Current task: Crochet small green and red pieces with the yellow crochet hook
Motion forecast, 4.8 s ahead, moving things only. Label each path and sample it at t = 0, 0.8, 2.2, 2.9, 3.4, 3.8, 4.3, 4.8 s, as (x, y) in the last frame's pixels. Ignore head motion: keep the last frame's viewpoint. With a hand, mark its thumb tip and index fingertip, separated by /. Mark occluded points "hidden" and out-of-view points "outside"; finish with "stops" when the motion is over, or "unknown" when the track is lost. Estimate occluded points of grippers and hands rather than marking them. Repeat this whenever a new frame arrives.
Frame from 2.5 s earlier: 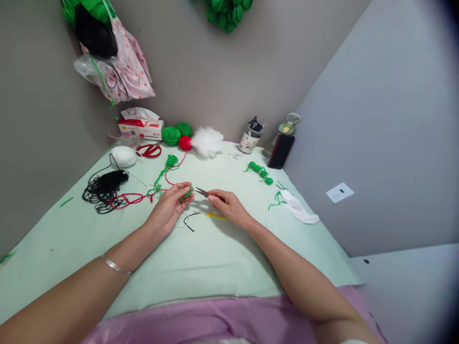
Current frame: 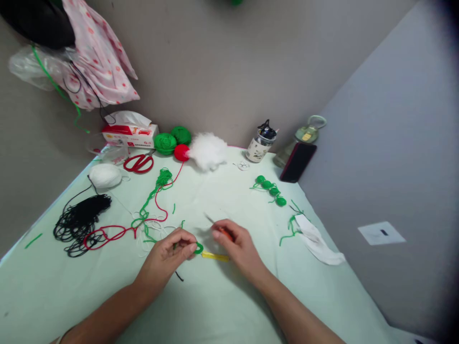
orange thread snips: (221, 229) (231, 204) stops
small green crocheted ring: (198, 248) (222, 217) stops
yellow crochet hook: (216, 257) (216, 257) (216, 257) (216, 257) (216, 257) (211, 255) (222, 242) (219, 242)
green working yarn: (145, 210) (145, 210) (221, 204) (201, 230) (209, 218) (187, 198) (194, 205) (190, 205)
left hand: (198, 245)/(196, 248) (200, 255)/(201, 264) (148, 233)/(154, 234) (220, 243)/(224, 195) (208, 215)/(218, 220) (184, 186)/(190, 183) (200, 209)/(204, 197) (196, 203)/(198, 197)
right hand: (213, 232)/(212, 232) (226, 219)/(226, 211) (294, 200)/(290, 199) (201, 236)/(196, 240) (203, 232)/(202, 242) (221, 251)/(218, 260) (216, 236)/(214, 235) (207, 239)/(207, 216)

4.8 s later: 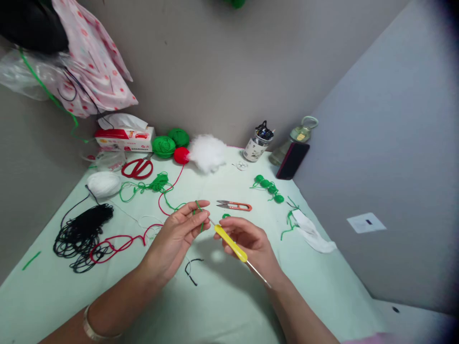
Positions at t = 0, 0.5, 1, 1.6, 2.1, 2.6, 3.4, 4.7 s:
yellow crochet hook: (232, 245) (242, 221) (244, 217) (250, 250) (256, 233) (250, 253) (259, 270) (276, 231)
green working yarn: (197, 209) (198, 210) (198, 212) (218, 226) (221, 232) (217, 225) (221, 224) (231, 236)
left hand: (209, 210)/(209, 203) (215, 214)/(211, 206) (215, 215)/(212, 207) (230, 239)/(228, 215) (229, 240)/(231, 218) (226, 227)/(224, 211) (228, 224)/(226, 210) (240, 243)/(240, 223)
right hand: (224, 244)/(221, 222) (234, 221)/(225, 218) (248, 216)/(240, 213) (234, 241)/(225, 240) (244, 234)/(234, 239) (233, 236)/(224, 239) (234, 246)/(225, 233) (256, 236)/(245, 250)

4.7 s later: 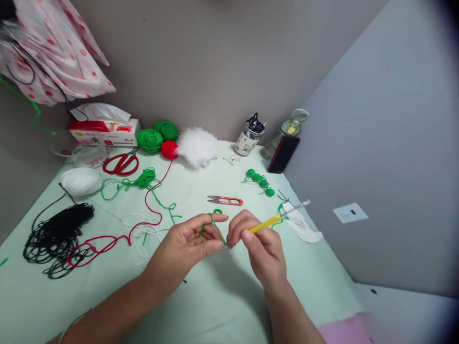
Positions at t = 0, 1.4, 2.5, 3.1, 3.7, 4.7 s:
yellow crochet hook: (263, 226) (259, 227) (255, 241) (264, 223) (230, 275) (265, 227)
green working yarn: (219, 232) (211, 222) (209, 223) (217, 229) (203, 226) (216, 225)
left hand: (227, 239)/(228, 218) (217, 223)/(218, 206) (218, 226)/(218, 205) (221, 230)/(227, 217) (220, 224)/(221, 212) (221, 230)/(223, 211)
right hand: (243, 232)/(232, 247) (240, 227)/(230, 227) (230, 233)/(221, 230) (252, 220)/(242, 227) (223, 242)/(210, 233) (245, 225)/(237, 226)

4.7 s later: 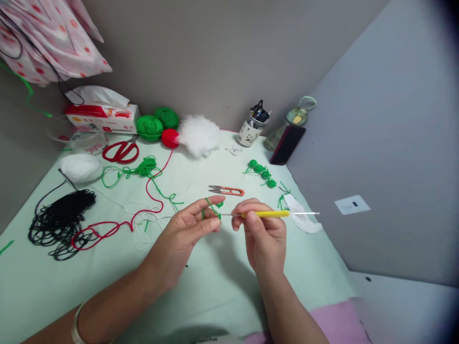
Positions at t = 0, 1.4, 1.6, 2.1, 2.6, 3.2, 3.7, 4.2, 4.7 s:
green working yarn: (217, 212) (217, 211) (216, 211) (218, 211) (220, 216) (219, 219) (216, 212) (217, 212) (226, 216)
right hand: (246, 212)/(238, 213) (251, 211)/(242, 210) (251, 207)/(241, 209) (252, 212)/(242, 211) (257, 208)/(246, 211) (238, 212)/(230, 211) (248, 211)/(237, 212) (252, 208)/(241, 210) (243, 208)/(235, 206)

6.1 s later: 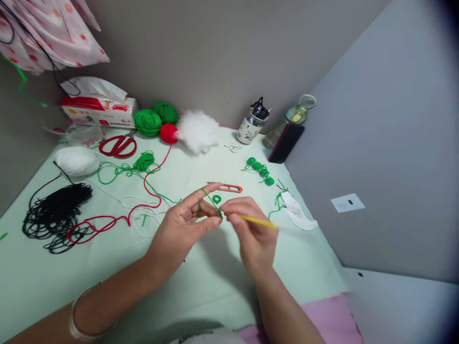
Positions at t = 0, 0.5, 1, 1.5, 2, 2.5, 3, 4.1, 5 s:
yellow crochet hook: (257, 221) (261, 202) (268, 208) (268, 250) (264, 243) (254, 243) (263, 216) (264, 202) (273, 227)
left hand: (224, 215)/(220, 184) (223, 213)/(227, 195) (220, 213)/(224, 195) (219, 210)/(222, 189) (220, 209)/(225, 195) (220, 209)/(222, 192) (219, 209)/(218, 190) (221, 209)/(225, 196) (219, 208)/(221, 195)
right hand: (233, 212)/(224, 210) (250, 200)/(239, 205) (253, 207)/(239, 210) (241, 235)/(233, 219) (237, 223)/(226, 216) (228, 223)/(216, 215) (240, 213)/(228, 211) (253, 201)/(240, 206) (246, 221)/(235, 216)

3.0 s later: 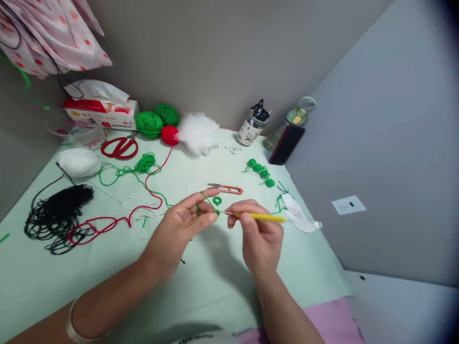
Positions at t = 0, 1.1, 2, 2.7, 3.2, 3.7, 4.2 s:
yellow crochet hook: (263, 218) (263, 204) (272, 229) (263, 221) (273, 215) (241, 247) (248, 239)
left hand: (219, 211)/(218, 192) (221, 211)/(225, 198) (219, 209)/(221, 197) (222, 215)/(224, 200) (217, 209)/(224, 199) (220, 210)/(222, 196) (219, 212)/(216, 188)
right hand: (240, 215)/(228, 213) (252, 203)/(240, 208) (246, 223)/(234, 218) (241, 214)/(231, 212) (254, 211)/(243, 209) (226, 224)/(214, 216) (230, 218)/(219, 214)

